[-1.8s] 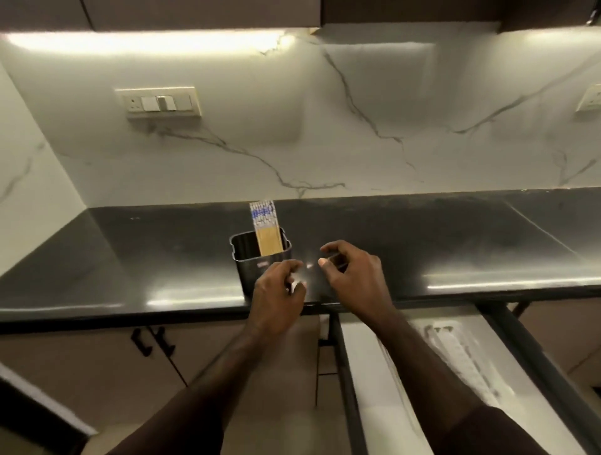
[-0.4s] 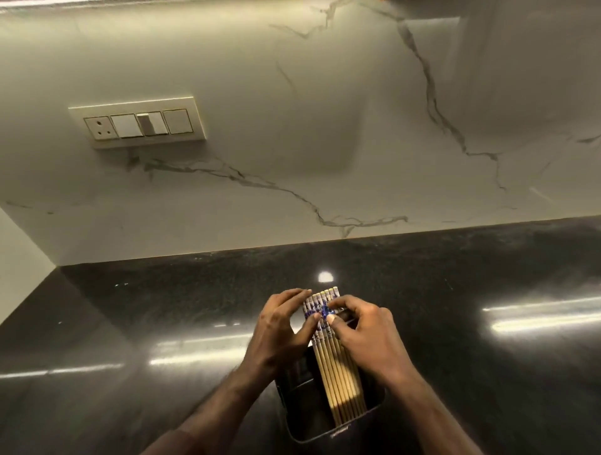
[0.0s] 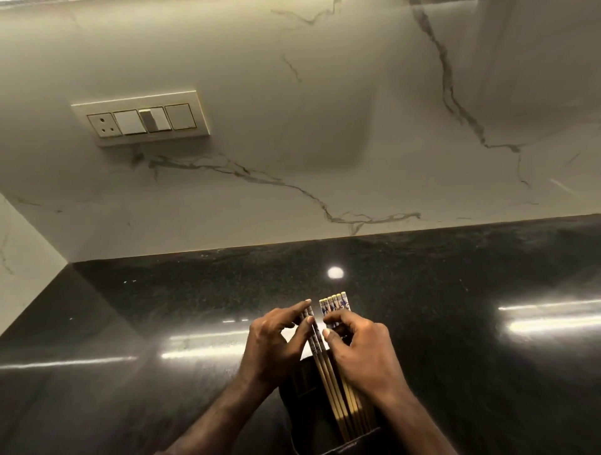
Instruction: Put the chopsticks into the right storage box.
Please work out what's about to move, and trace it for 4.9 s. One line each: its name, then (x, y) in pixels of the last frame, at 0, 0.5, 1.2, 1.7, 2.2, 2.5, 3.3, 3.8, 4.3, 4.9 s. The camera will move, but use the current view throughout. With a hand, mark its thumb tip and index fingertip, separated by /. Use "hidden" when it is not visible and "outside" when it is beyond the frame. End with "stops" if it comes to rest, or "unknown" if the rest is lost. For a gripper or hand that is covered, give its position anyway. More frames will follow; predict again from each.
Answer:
bunch of blue-patterned wooden chopsticks: (326, 373) (332, 388) hidden hidden hidden hidden outside outside outside outside
left hand: (311, 320)/(310, 298) (326, 325)/(329, 305) unknown
right hand: (324, 328)/(320, 313) (324, 343)/(320, 327) outside unknown

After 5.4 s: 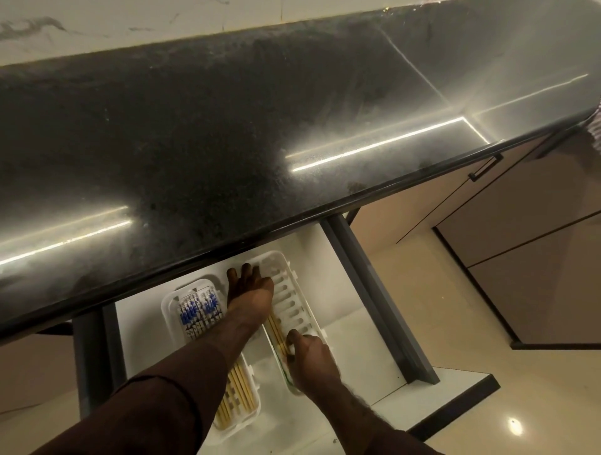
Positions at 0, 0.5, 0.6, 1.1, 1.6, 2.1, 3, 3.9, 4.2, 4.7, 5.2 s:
bunch of blue-patterned wooden chopsticks: (277, 334) (277, 335) (277, 332) (272, 320) stops
left hand: (265, 301)/(263, 270) (270, 303)/(268, 283) (272, 301)/(271, 286) (278, 309)/(280, 296) (247, 379)/(245, 336) outside outside outside unknown
right hand: (282, 352)/(284, 337) (285, 356)/(288, 337) (287, 357)/(289, 335) (305, 346)/(302, 323) (282, 429)/(276, 395) outside outside outside outside unknown

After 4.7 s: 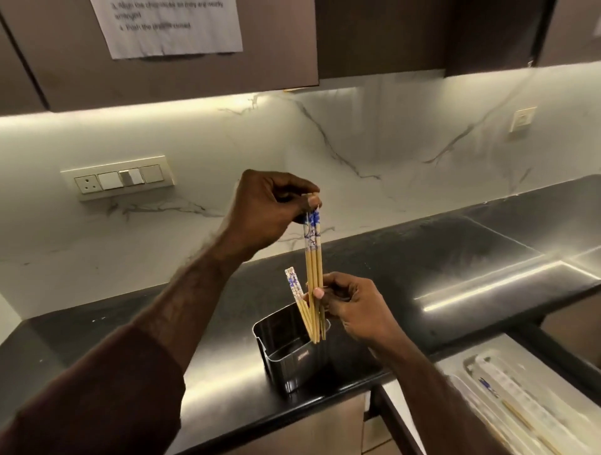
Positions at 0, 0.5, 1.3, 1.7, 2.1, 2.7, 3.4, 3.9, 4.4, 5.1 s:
bunch of blue-patterned wooden chopsticks: (315, 267) (509, 282) outside outside (588, 372) (547, 406) (519, 408) (516, 407) (519, 405) (572, 429)
left hand: (313, 200)/(317, 186) (472, 171)/(476, 159) outside (596, 264)/(597, 261) (551, 333)/(532, 318) (535, 389)/(521, 376) (540, 396)/(532, 396) (543, 399)/(539, 409) (544, 397)/(540, 405) (570, 375)/(547, 364)
right hand: (316, 294)/(308, 285) (513, 343)/(488, 340) outside outside outside (570, 419)/(580, 427) (557, 429)/(555, 427) (559, 436)/(559, 433) (554, 435)/(550, 425) outside/(593, 387)

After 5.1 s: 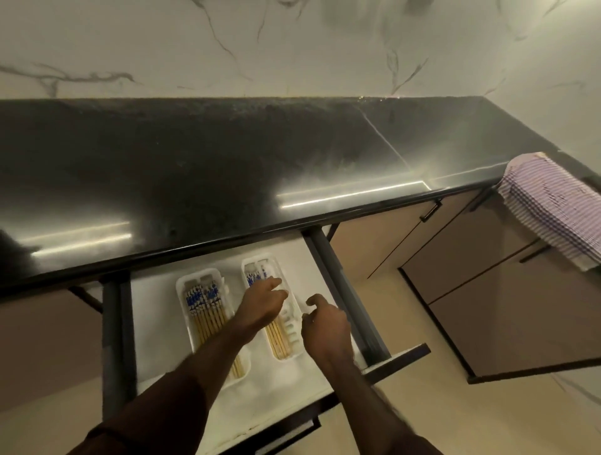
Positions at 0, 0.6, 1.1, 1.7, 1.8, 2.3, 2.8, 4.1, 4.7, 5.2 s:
bunch of blue-patterned wooden chopsticks: outside outside outside outside outside outside outside outside (134, 214) (278, 221)
left hand: (284, 290)/(280, 277) (182, 332)/(173, 280) outside outside outside outside outside unknown
right hand: (305, 313)/(305, 300) (235, 335)/(238, 307) outside outside outside outside outside outside (140, 345)/(130, 376) (279, 313)/(269, 331)

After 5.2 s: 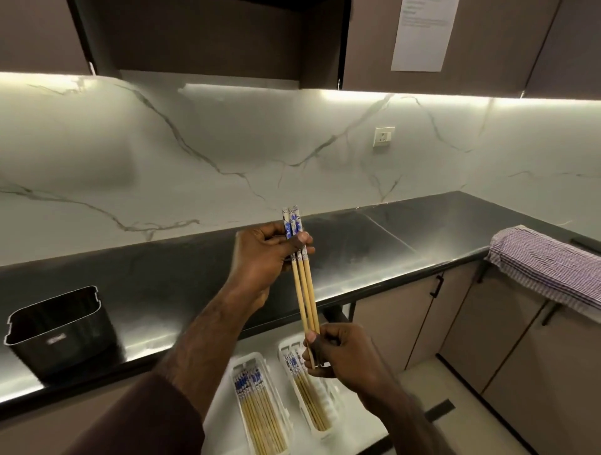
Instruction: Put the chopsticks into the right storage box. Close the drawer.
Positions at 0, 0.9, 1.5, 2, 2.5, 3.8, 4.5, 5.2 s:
bunch of blue-patterned wooden chopsticks: (302, 283) (314, 306) (320, 362) (319, 381) (315, 376) (313, 380) stops
left hand: (304, 236)/(303, 227) (309, 272)/(309, 268) (317, 351)/(317, 343) (318, 374)/(318, 368) (320, 374)/(320, 370) (323, 375)/(324, 383) (308, 370)/(314, 382) (281, 438)/(272, 414)
right hand: (308, 333)/(304, 347) (322, 341)/(323, 356) (330, 387)/(334, 396) (323, 395)/(334, 396) (321, 393)/(327, 394) (320, 406)/(323, 407) (311, 403)/(317, 395) (312, 420)/(315, 397)

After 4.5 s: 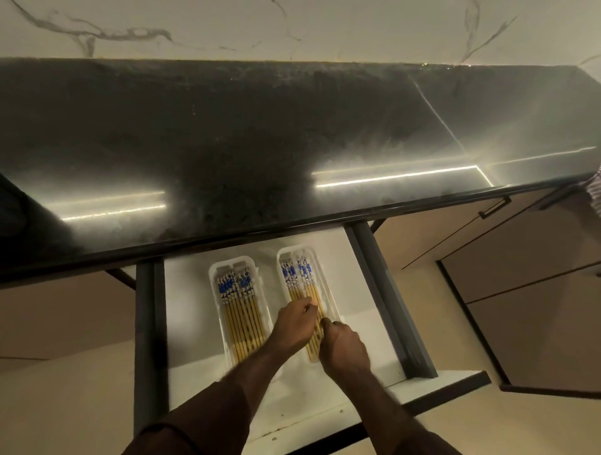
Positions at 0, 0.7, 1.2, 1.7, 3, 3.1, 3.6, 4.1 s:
kitchen drawer with black handle: (277, 333) (277, 333) (277, 333) (284, 330) (271, 283) (269, 275) (264, 256) (263, 253)
left hand: (312, 300)/(317, 314) (266, 421)/(258, 380) outside outside (231, 412)/(194, 375) (229, 396)/(195, 359) (218, 318)/(182, 284) (220, 285)/(180, 257)
right hand: (309, 336)/(318, 323) (312, 389)/(320, 356) outside outside (291, 362)/(294, 362) (290, 349)/(292, 350) (279, 297)/(280, 298) (276, 276)/(274, 267)

